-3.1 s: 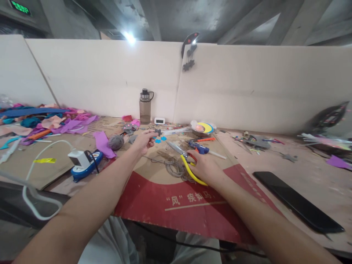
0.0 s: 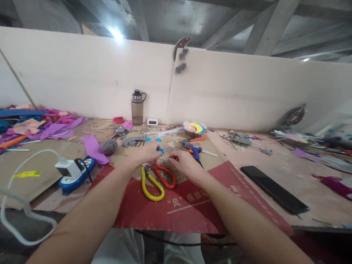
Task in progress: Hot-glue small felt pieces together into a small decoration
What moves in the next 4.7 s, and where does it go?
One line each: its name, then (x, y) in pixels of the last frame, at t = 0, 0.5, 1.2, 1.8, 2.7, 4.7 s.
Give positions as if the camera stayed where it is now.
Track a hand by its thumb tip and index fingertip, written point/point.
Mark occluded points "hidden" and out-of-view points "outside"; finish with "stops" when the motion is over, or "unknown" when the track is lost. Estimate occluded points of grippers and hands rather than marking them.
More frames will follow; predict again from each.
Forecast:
small blue felt star: (160, 150) (166, 160) (157, 137) (168, 148) (164, 148) (159, 138)
length of grey yarn: (167, 167) (172, 176) (167, 170) (169, 170) stops
left hand: (162, 156)/(162, 154) (167, 164)/(167, 163) (161, 139)/(158, 139) (171, 150)/(170, 149) (169, 150)/(164, 150) (161, 139)/(159, 140)
right hand: (170, 159)/(169, 162) (172, 165)/(169, 164) (163, 162)/(160, 162) (173, 146)/(173, 149) (180, 140)/(177, 143) (192, 147)/(195, 148)

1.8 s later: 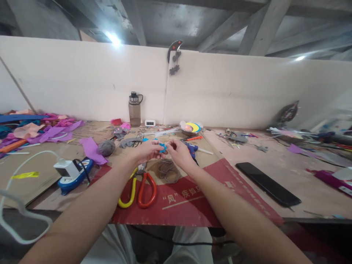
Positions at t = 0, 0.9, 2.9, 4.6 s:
small blue felt star: (163, 147) (160, 148) (155, 138) (157, 141)
left hand: (166, 149)/(165, 148) (165, 149)/(160, 149) (157, 139)/(155, 140) (159, 144)/(157, 145)
right hand: (168, 145)/(169, 148) (175, 139)/(173, 142) (188, 146)/(190, 146) unknown

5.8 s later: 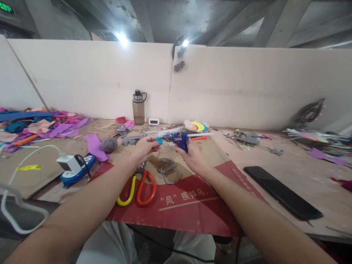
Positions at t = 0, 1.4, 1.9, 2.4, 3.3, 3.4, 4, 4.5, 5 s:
small blue felt star: (159, 140) (160, 139) (159, 138) (165, 141) (168, 147) (168, 146) (168, 148) (171, 149) (171, 151)
blue hot glue gun: (180, 139) (185, 137) (188, 145) (197, 150) hidden hidden hidden hidden hidden
left hand: (162, 143)/(158, 141) (162, 142)/(157, 141) (159, 139)/(159, 139) (166, 141)/(163, 141) (171, 146)/(167, 146) (170, 146)/(167, 145) (170, 147)/(170, 148) (173, 149)/(173, 149) (173, 150)/(173, 150)
right hand: (178, 148)/(178, 139) (184, 144)/(183, 142) (188, 140)/(190, 140) (171, 147)/(172, 145) (178, 142)/(173, 143) (179, 143)/(174, 143) (178, 145)/(175, 146) (177, 147)/(174, 147) (176, 148)/(174, 148)

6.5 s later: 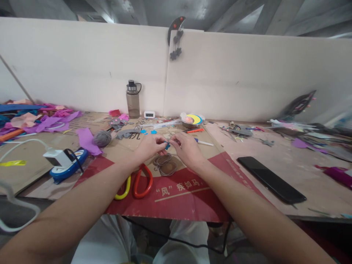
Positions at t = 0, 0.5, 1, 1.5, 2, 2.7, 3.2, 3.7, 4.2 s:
small blue felt star: (167, 146) (168, 146) (167, 146) (168, 147) (167, 147) (168, 147) (165, 144) (160, 137) (149, 125)
blue hot glue gun: hidden hidden hidden hidden hidden hidden (193, 141) (193, 141) (186, 140)
left hand: (169, 145)/(170, 147) (169, 146)/(171, 147) (168, 145)/(169, 146) (169, 144)/(170, 146) (169, 143)/(168, 145) (169, 147)/(170, 147) (165, 144)/(167, 145) (160, 134)/(161, 136) (149, 124)/(149, 124)
right hand: (172, 141)/(172, 144) (172, 139)/(174, 146) (172, 140)/(174, 147) (171, 139)/(173, 145) (170, 141)/(170, 142) (171, 144)/(172, 145) (171, 141)/(171, 141) (168, 144)/(166, 150) (187, 144)/(190, 146)

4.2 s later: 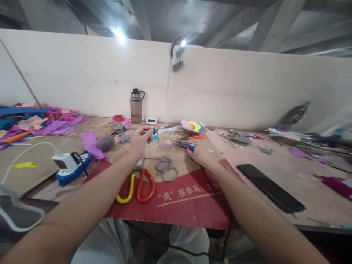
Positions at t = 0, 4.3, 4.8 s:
blue hot glue gun: (188, 146) hidden (184, 133)

